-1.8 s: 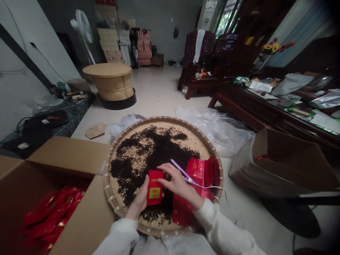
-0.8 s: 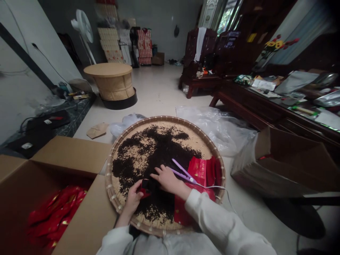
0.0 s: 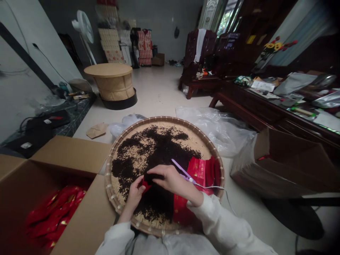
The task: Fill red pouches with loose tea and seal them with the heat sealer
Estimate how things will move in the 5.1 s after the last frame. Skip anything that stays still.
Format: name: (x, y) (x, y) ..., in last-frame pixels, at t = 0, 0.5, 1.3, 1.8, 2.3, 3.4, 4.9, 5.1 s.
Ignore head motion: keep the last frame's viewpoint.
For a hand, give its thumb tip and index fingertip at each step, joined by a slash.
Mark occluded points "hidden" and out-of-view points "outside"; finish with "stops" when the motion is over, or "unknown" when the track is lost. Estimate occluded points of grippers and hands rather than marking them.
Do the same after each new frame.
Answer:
red tea pouch with gold label: (146, 186) (148, 188) (158, 193) (157, 187) (160, 190) (163, 196) (162, 199) (162, 199)
purple heat sealer: (183, 172) (183, 172) (183, 172) (177, 170) (167, 176) (165, 178) stops
left hand: (144, 185)/(146, 176) (140, 177)/(149, 178) (162, 182)/(164, 181) (164, 182)/(162, 178) (169, 185)/(165, 183) (162, 177)/(163, 175) stops
right hand: (151, 181)/(144, 176) (150, 186)/(149, 170) (155, 175)/(158, 178) (175, 174)/(175, 161) (166, 181)/(162, 171) (163, 179)/(158, 174) stops

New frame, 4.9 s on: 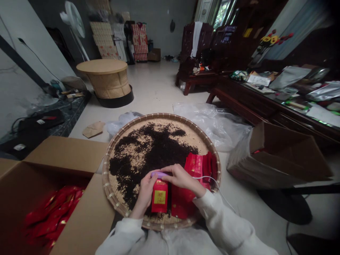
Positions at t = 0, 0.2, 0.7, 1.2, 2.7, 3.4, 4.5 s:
red tea pouch with gold label: (160, 195) (160, 195) (159, 194) (158, 188) (123, 179) hidden hidden
purple heat sealer: (161, 175) (162, 175) (161, 174) (171, 163) (176, 169) (178, 170) (178, 170)
left hand: (159, 173)/(161, 171) (159, 173)/(161, 171) (159, 173)/(160, 171) (151, 171)/(168, 182) (110, 173)/(125, 164) (165, 184)/(165, 179) (176, 193)/(176, 194)
right hand: (160, 177)/(155, 173) (160, 178)/(155, 173) (160, 178)/(155, 172) (169, 167)/(167, 158) (172, 186)/(172, 180) (177, 188)/(173, 187) (181, 194)/(175, 196)

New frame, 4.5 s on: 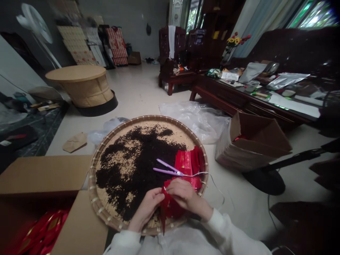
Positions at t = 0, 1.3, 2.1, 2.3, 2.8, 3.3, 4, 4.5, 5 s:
red tea pouch with gold label: (165, 205) (156, 198) (153, 203) (155, 205) (154, 214) (148, 204) (128, 200) (136, 203) (137, 197)
left hand: (167, 194)/(168, 194) (153, 192)/(156, 197) (158, 208)/(162, 192) (162, 218)/(164, 195) (158, 219)/(161, 200) (147, 209)/(148, 193) (129, 200)/(125, 187) (133, 200)/(134, 197) (134, 195)/(137, 194)
right hand: (172, 194)/(166, 197) (157, 203)/(157, 202) (156, 214)/(158, 217) (160, 219)/(162, 218) (162, 213)/(162, 216) (156, 189)/(150, 191) (133, 195)/(128, 174) (137, 199)/(137, 190) (142, 168)/(140, 166)

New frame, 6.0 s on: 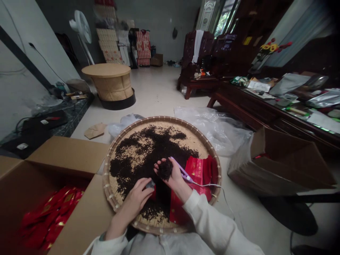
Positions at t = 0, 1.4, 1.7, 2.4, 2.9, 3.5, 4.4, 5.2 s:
red tea pouch with gold label: (152, 190) (155, 188) (157, 190) (157, 189) (155, 196) (159, 198) (157, 199) (154, 195)
purple heat sealer: (182, 172) (182, 172) (182, 172) (182, 172) (182, 172) (182, 172) (182, 172) (176, 167)
left hand: (149, 191)/(154, 192) (159, 193)/(160, 186) (156, 189)/(162, 195) (161, 194)/(161, 192) (157, 196)/(163, 186) (161, 189)/(163, 186) (166, 193)/(163, 189) (164, 191)/(162, 186)
right hand: (167, 157)/(164, 161) (150, 187)/(153, 186) (156, 178)/(162, 185) (156, 198)/(156, 192) (164, 199)/(162, 195) (162, 185)/(158, 175) (158, 183)/(159, 186) (171, 170)/(174, 158)

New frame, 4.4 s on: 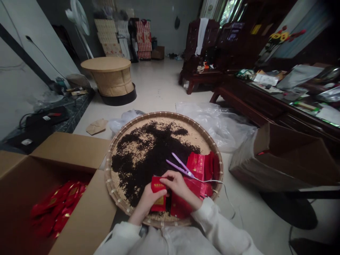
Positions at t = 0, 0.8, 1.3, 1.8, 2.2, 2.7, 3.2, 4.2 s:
purple heat sealer: (181, 166) (177, 163) (178, 163) (166, 174) (163, 179) (163, 178) (165, 178) (164, 181)
left hand: (167, 189)/(164, 184) (165, 186)/(164, 181) (164, 184)/(163, 179) (168, 188)/(166, 183) (171, 191)/(168, 188) (159, 177)/(161, 177) (168, 190)/(166, 188) (158, 176)/(161, 176)
right hand: (159, 178)/(161, 182) (173, 166)/(175, 154) (183, 169)/(180, 157) (163, 174)/(163, 177) (161, 183)/(165, 184) (160, 182)/(162, 182) (162, 184)/(165, 180) (158, 181)/(157, 178)

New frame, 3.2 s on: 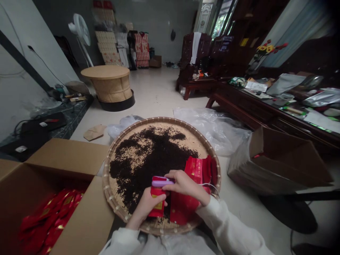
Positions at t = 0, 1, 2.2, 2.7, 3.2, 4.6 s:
purple heat sealer: (164, 182) (163, 185) (162, 183) (163, 179) (179, 173) (179, 173)
left hand: (167, 195)/(165, 193) (157, 181)/(160, 180) (165, 189)/(167, 196) (152, 179)/(166, 197) (153, 179)/(168, 198) (166, 191)/(165, 186)
right hand: (161, 189)/(164, 185) (157, 186)/(156, 183) (157, 185)/(162, 187) (159, 180)/(160, 181) (157, 180)/(158, 178) (178, 192)/(175, 193)

